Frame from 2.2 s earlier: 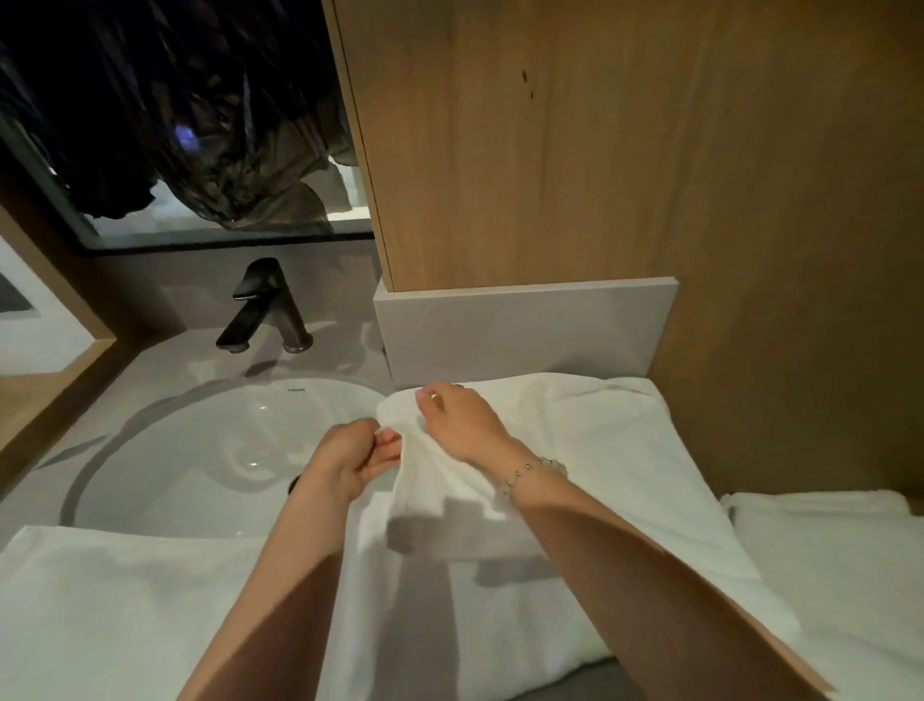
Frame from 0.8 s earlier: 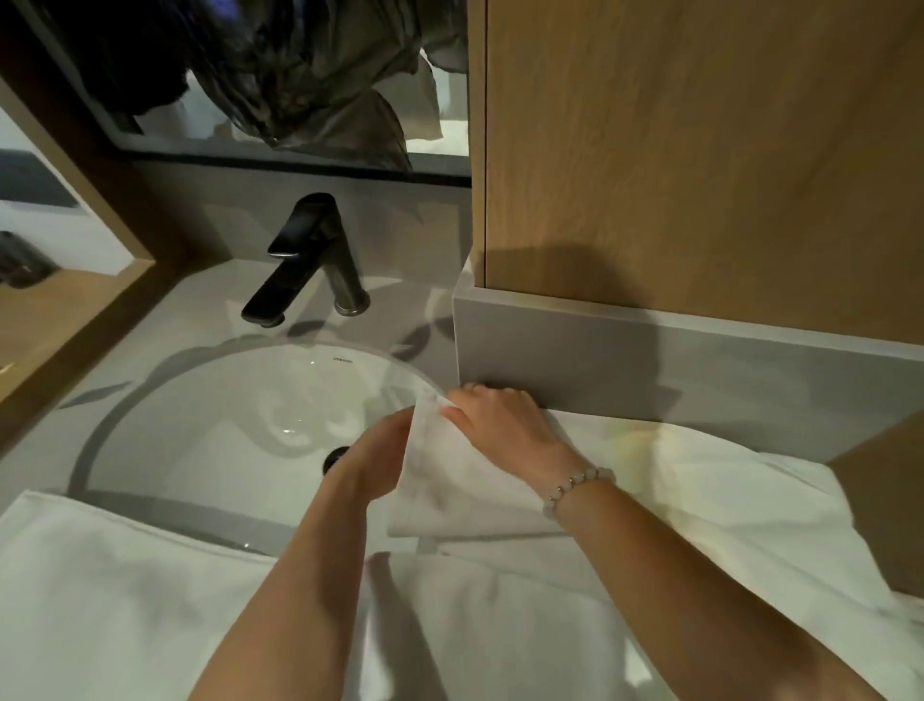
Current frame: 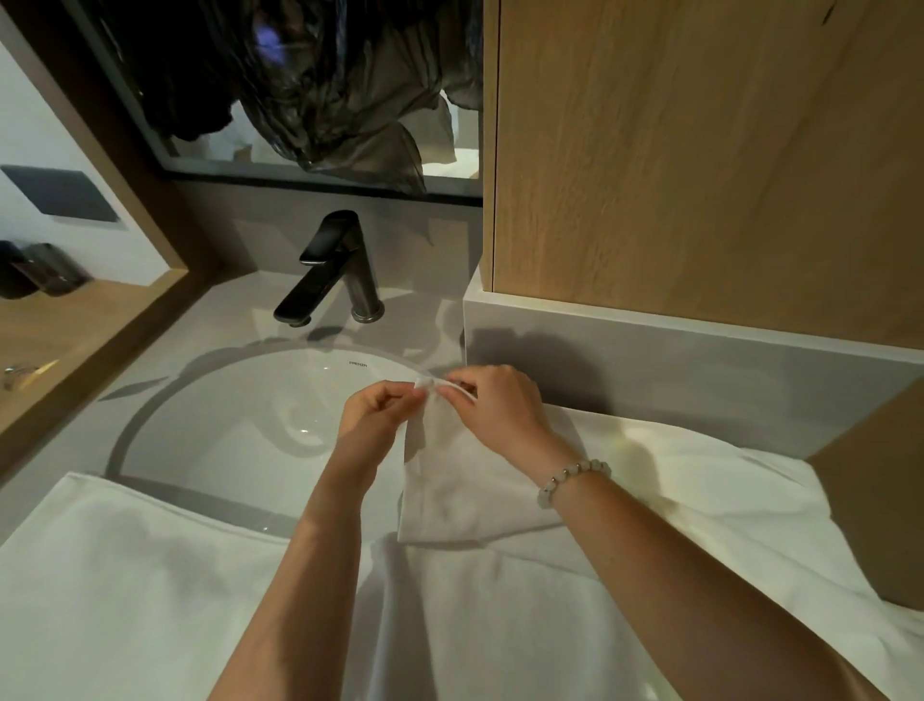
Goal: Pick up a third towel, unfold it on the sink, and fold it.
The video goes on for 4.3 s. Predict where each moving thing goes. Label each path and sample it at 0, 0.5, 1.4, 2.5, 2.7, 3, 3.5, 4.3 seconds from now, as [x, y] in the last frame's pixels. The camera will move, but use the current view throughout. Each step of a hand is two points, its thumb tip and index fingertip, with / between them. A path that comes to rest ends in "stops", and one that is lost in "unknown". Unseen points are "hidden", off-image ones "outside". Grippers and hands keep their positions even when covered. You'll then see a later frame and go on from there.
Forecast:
folded white hand towel: [657, 491] [580, 496] [627, 597] [621, 588] [582, 615] [581, 597] [583, 602] [642, 602]
left hand: [424, 392]/[427, 393] [438, 443]/[420, 434] [300, 644]/outside [325, 487]/[332, 512] [325, 489]/[335, 510] [317, 492]/[324, 515] [395, 471]/[363, 437] [479, 498]/[475, 501]
right hand: [433, 375]/[441, 374] [443, 354]/[443, 363] [397, 468]/[382, 479] [408, 505]/[409, 501] [452, 533]/[461, 524] [477, 483]/[478, 499] [478, 481]/[483, 493] [595, 509]/[584, 513]

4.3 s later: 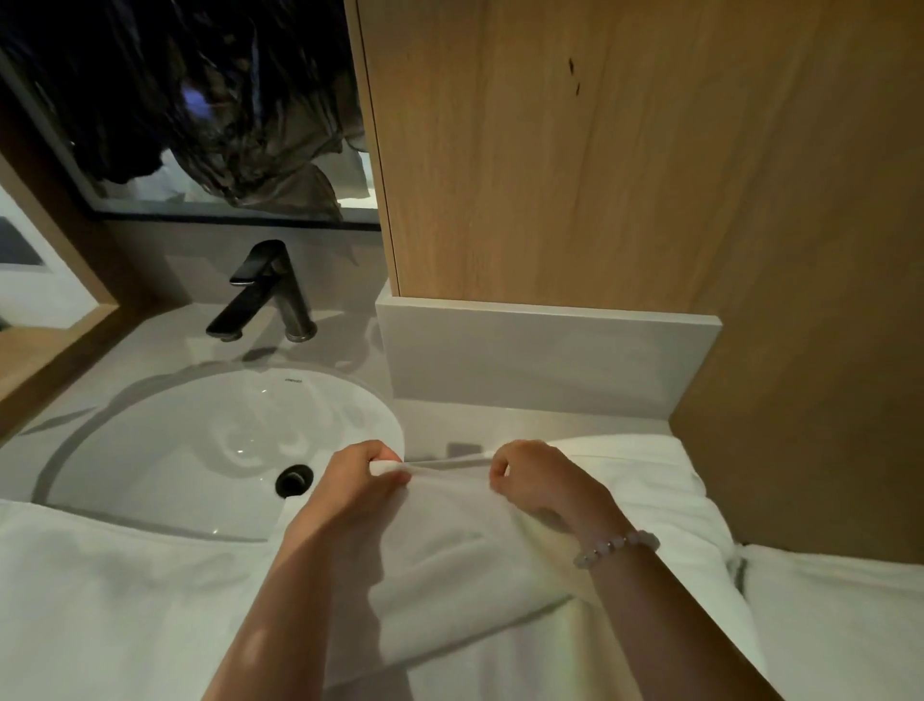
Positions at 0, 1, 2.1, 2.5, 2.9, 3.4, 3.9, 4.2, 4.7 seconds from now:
folded white hand towel: [541, 542] [534, 524] [508, 522] [507, 527] [505, 525] [504, 523] [483, 532] [505, 526] [556, 535]
left hand: [401, 474]/[398, 477] [398, 449]/[397, 466] [526, 603]/[505, 621] [525, 617]/[499, 630] [491, 618]/[481, 630] [524, 588]/[506, 602] [614, 551]/[606, 560] [649, 560]/[645, 551] [672, 568]/[661, 612]
right hand: [499, 471]/[494, 478] [487, 437]/[480, 443] [505, 436]/[501, 451] [509, 442]/[502, 458] [508, 439]/[502, 452] [506, 440]/[505, 438] [643, 471]/[627, 479] [619, 491]/[637, 501] [635, 511]/[671, 499]

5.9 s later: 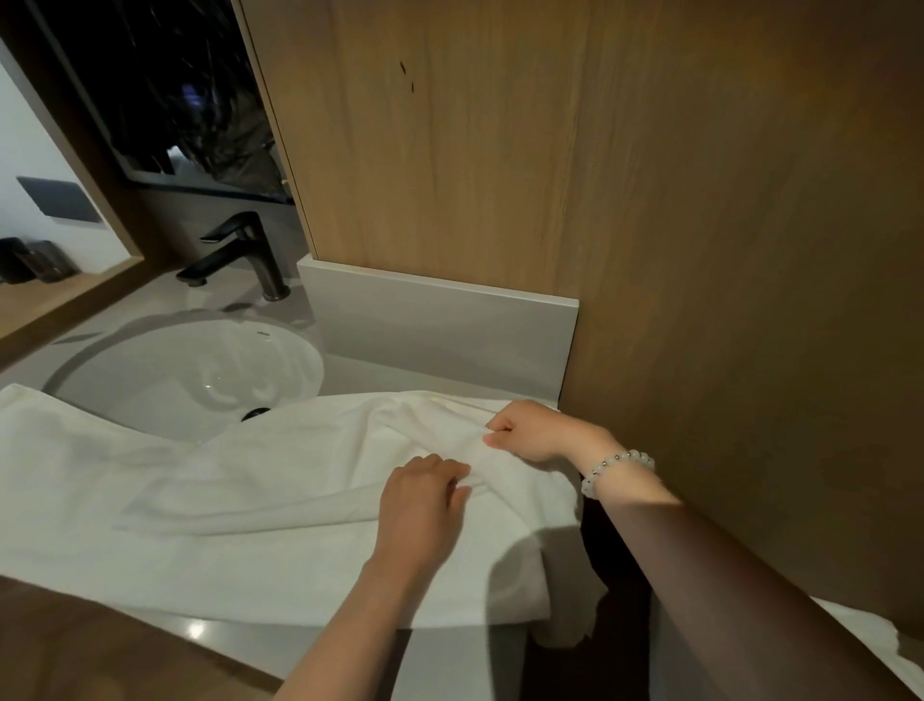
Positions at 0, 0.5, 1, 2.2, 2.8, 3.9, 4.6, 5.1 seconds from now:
folded white hand towel: [375, 455] [383, 484] [355, 472] [408, 455] [415, 443] [379, 429] [375, 463] [374, 462]
left hand: [464, 476]/[467, 457] [471, 560]/[470, 566] [496, 435]/[505, 418] [538, 423]/[553, 411] [547, 410]/[547, 417] [481, 398]/[476, 406] [398, 410]/[386, 427] [382, 402]/[357, 415]
right hand: [487, 435]/[516, 430] [521, 425]/[546, 427] [502, 461]/[530, 459] [565, 455]/[566, 423] [564, 427]/[553, 427] [569, 419]/[569, 428] [420, 453]/[440, 400] [430, 470]/[442, 413]

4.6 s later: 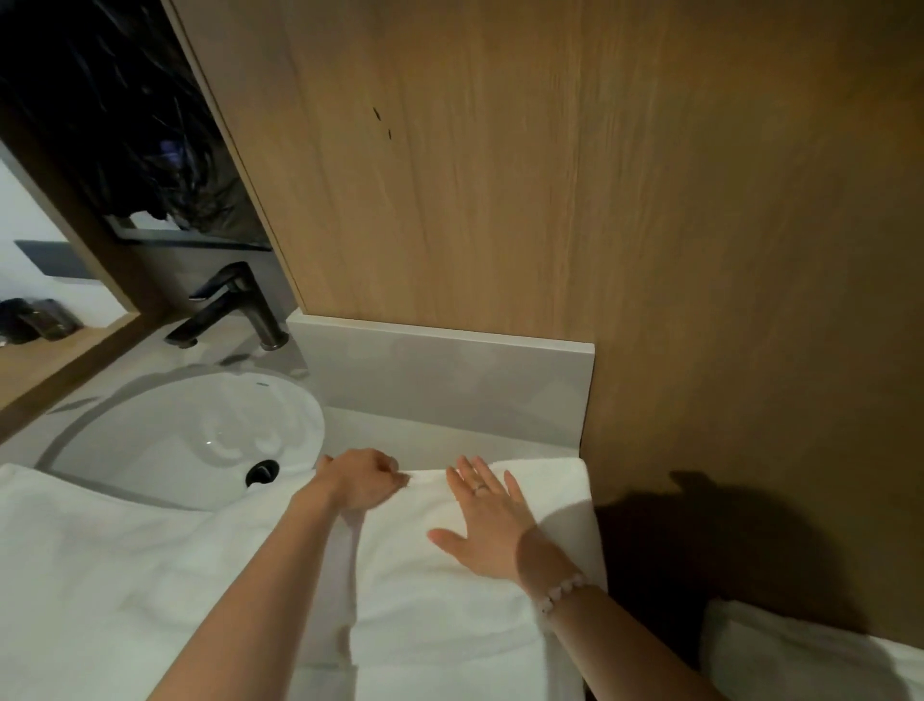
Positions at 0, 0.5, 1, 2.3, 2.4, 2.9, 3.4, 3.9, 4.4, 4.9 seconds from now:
folded white hand towel: [375, 564] [373, 565] [353, 557] [195, 676] [195, 676] [451, 637] [472, 635] [466, 633] [432, 614] [402, 582]
left hand: [405, 471]/[393, 491] [387, 461]/[361, 478] [226, 490]/[197, 488] [362, 509]/[366, 493] [485, 608]/[493, 586] outside/[587, 682] outside [612, 673]/[610, 629] [587, 622]/[596, 622] [105, 620]/[121, 624]
right hand: [431, 522]/[449, 456] [441, 555]/[453, 470] [365, 545]/[386, 466] [459, 536]/[455, 499] [565, 571]/[552, 534] [582, 542]/[597, 593] [572, 538]/[592, 573] [591, 535]/[598, 561] [585, 542]/[580, 521] [217, 667]/[226, 607]

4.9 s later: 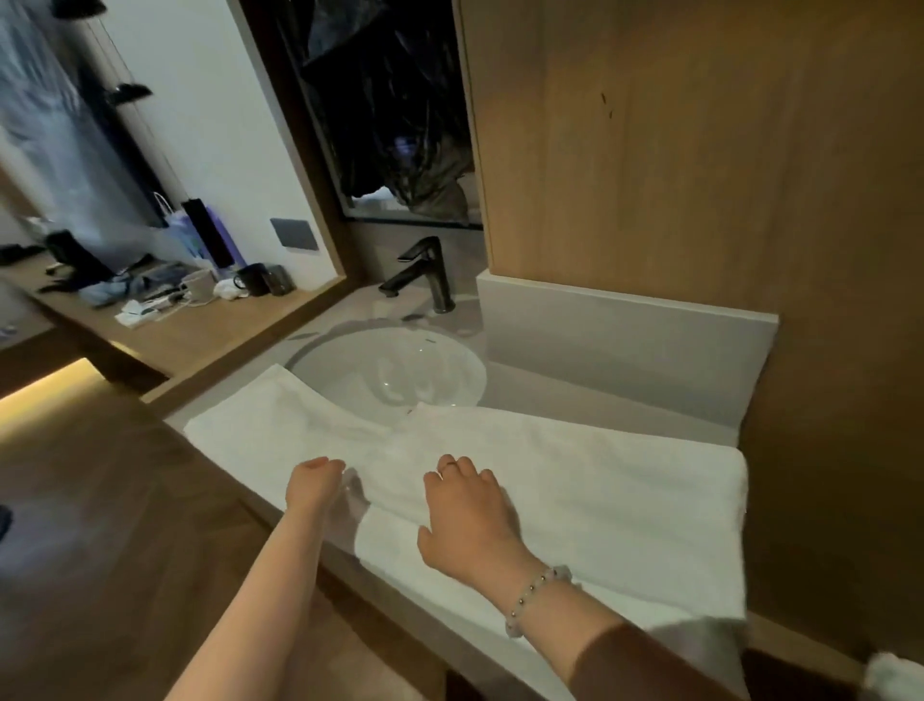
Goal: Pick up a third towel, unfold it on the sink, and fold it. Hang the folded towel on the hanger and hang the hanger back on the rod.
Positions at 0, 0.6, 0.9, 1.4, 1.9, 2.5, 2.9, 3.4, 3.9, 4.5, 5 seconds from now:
folded white hand towel: [563, 499] [484, 473] [517, 468] [487, 459] [459, 461] [390, 399] hidden hidden hidden hidden hidden
wooden hanger with metal clips: hidden [260, 334] [260, 334] [260, 334] [260, 334] [260, 334] [260, 334] [260, 334] [263, 336] [225, 312] [213, 328]
left hand: [344, 471]/[353, 477] [401, 397]/[407, 422] [400, 420]/[423, 402] [361, 414]/[376, 429] [348, 457]/[343, 423] [315, 335]/[306, 319] [296, 281]/[290, 274] [236, 321]/[230, 324] [245, 366]/[244, 367] [195, 333]/[195, 342] [182, 363]/[180, 374]
right hand: [429, 511]/[432, 476] [379, 434]/[381, 439] [423, 387]/[433, 372] [403, 365]/[409, 376] [358, 375]/[356, 381] [373, 400]/[386, 396] [330, 312]/[338, 302] unknown

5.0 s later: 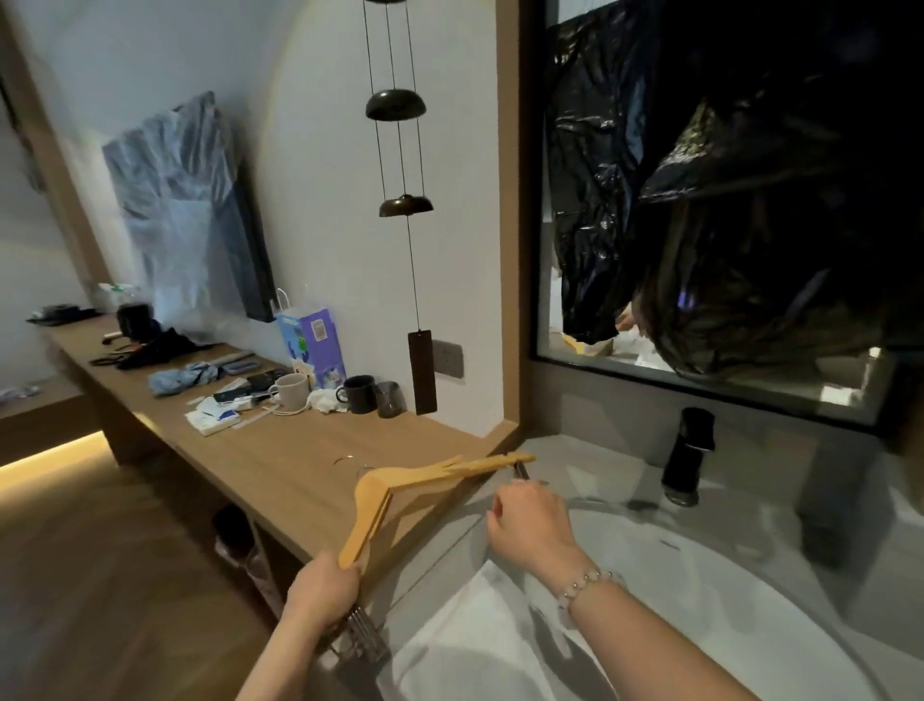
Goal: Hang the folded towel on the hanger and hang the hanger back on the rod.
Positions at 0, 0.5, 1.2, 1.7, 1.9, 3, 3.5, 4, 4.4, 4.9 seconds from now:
wooden hanger with metal clips: [378, 486] [516, 661] outside outside outside outside outside outside outside outside
left hand: [360, 555]/[350, 570] outside outside outside outside outside outside outside outside outside
right hand: [487, 496]/[491, 503] outside outside outside outside outside outside outside outside unknown

